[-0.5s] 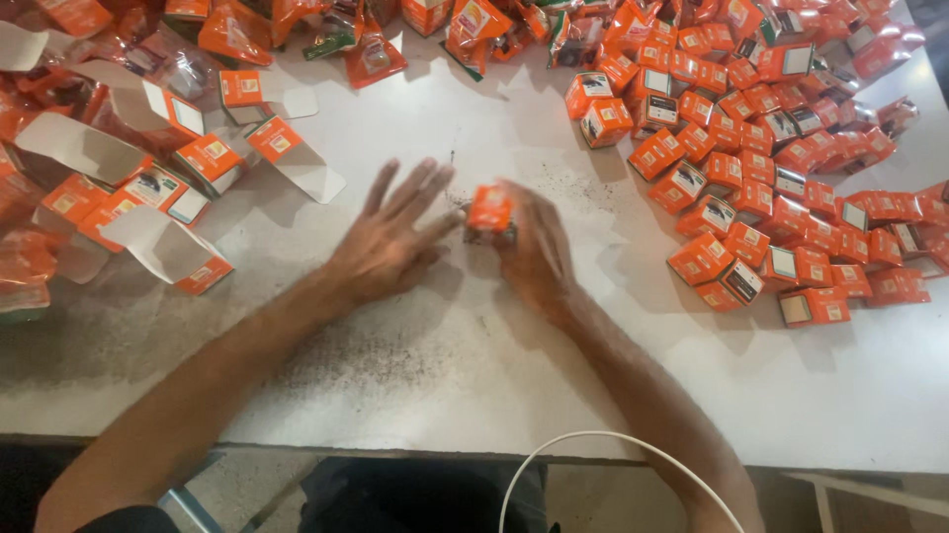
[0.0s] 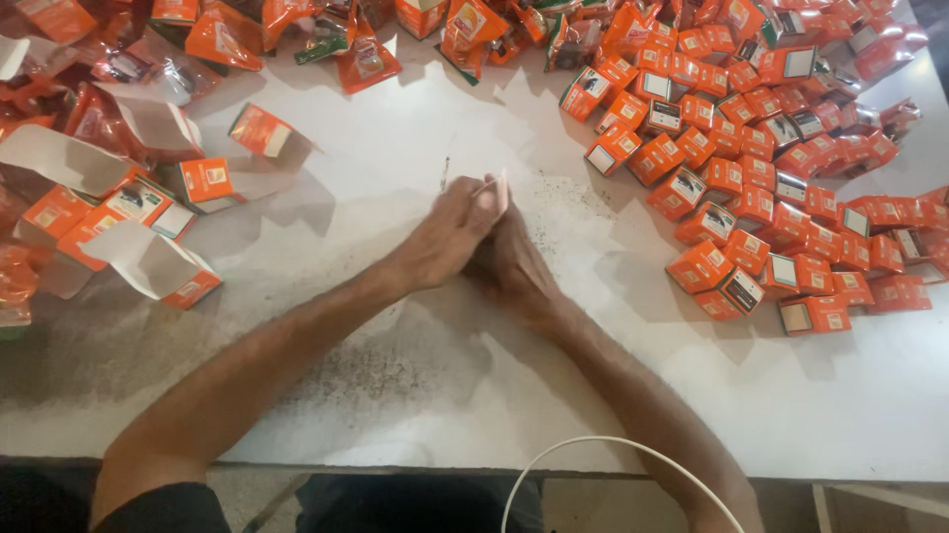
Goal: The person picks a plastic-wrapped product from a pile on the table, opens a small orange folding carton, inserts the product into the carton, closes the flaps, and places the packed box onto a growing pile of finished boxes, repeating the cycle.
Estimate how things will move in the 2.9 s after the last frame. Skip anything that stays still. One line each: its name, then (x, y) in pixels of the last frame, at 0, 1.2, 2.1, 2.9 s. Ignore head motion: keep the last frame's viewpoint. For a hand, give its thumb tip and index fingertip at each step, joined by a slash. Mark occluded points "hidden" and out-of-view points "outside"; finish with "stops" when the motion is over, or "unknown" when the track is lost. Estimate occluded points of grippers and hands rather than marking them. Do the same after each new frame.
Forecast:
orange folding carton: (492, 204) (502, 241) (477, 240) (481, 239)
orange plastic-wrapped product: (366, 59) (479, 222) hidden hidden
left hand: (477, 191)/(477, 181) (465, 239)/(449, 225) (464, 218)/(465, 215) (465, 253)/(472, 223)
right hand: (470, 254)/(498, 179) (473, 252)/(477, 221) (470, 264)/(488, 215) (478, 258)/(498, 223)

